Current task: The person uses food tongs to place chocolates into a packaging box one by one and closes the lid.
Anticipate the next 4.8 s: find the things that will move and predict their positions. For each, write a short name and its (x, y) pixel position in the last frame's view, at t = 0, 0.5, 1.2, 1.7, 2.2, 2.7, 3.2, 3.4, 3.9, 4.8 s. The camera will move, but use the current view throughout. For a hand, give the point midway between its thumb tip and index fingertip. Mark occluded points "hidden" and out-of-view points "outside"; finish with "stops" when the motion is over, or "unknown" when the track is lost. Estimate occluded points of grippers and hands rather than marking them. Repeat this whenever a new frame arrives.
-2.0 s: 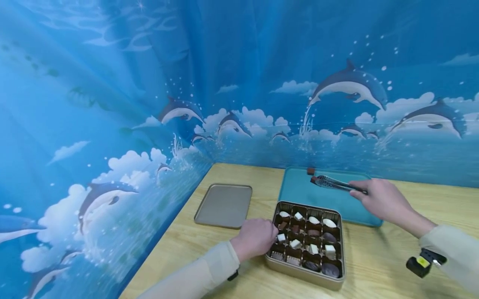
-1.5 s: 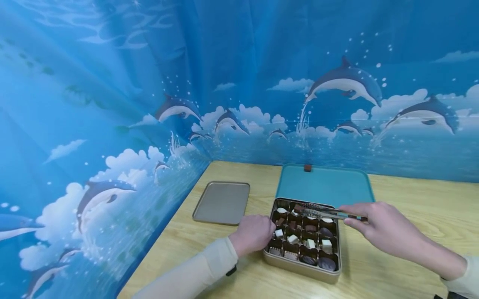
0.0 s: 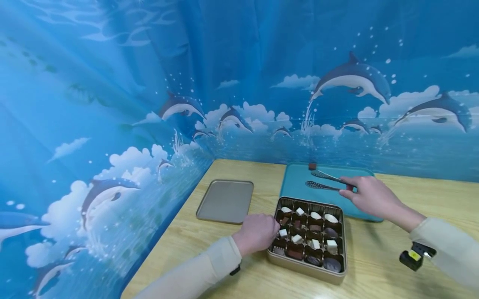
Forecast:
metal food tongs: (332, 183) (329, 173) (325, 168) (327, 168) (327, 168) (324, 170) (321, 180) (322, 189) (314, 226) (310, 236)
brown chocolate piece: (312, 166) (312, 166) (312, 166) (312, 166) (312, 167) (310, 171) (302, 178) (300, 187) (288, 225) (279, 249)
right hand: (339, 186) (336, 175) (329, 171) (331, 172) (329, 172) (328, 174) (328, 183) (329, 192) (325, 228) (318, 237)

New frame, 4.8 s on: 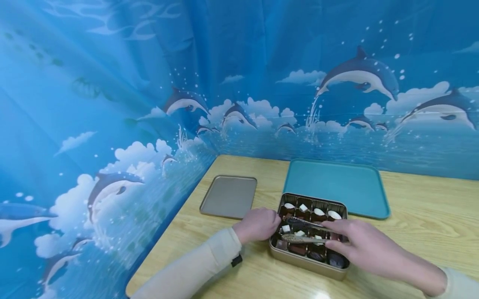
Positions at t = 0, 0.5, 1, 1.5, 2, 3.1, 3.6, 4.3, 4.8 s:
metal food tongs: (314, 233) (359, 205) (368, 197) (368, 198) (374, 204) stops
square gold tin lid: (229, 197) (229, 197) (229, 197) (229, 197) (229, 197) (232, 199) (232, 198) (238, 192) (248, 186)
left hand: (275, 224) (275, 225) (275, 224) (275, 224) (276, 222) (211, 193) (207, 196) (214, 183) (227, 173)
right hand: (322, 234) (364, 206) (375, 201) (377, 204) (372, 205) (367, 222) (368, 225) (367, 222) (357, 216)

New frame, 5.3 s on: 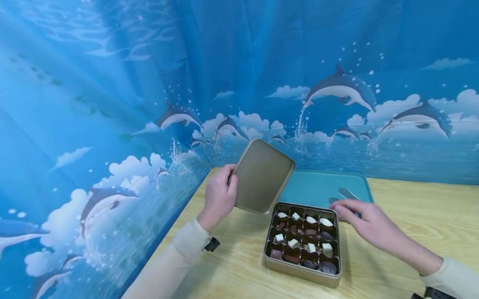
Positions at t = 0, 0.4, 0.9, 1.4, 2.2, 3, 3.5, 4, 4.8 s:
square gold tin lid: (261, 176) (296, 193) (305, 220) (306, 229) (304, 235) stops
left hand: (237, 172) (254, 184) (262, 200) (274, 214) (276, 220) (277, 217) (282, 211) (280, 210) (267, 248)
right hand: (332, 208) (332, 197) (334, 216) (341, 233) (334, 235) (333, 228) (331, 209) (333, 216) (344, 267)

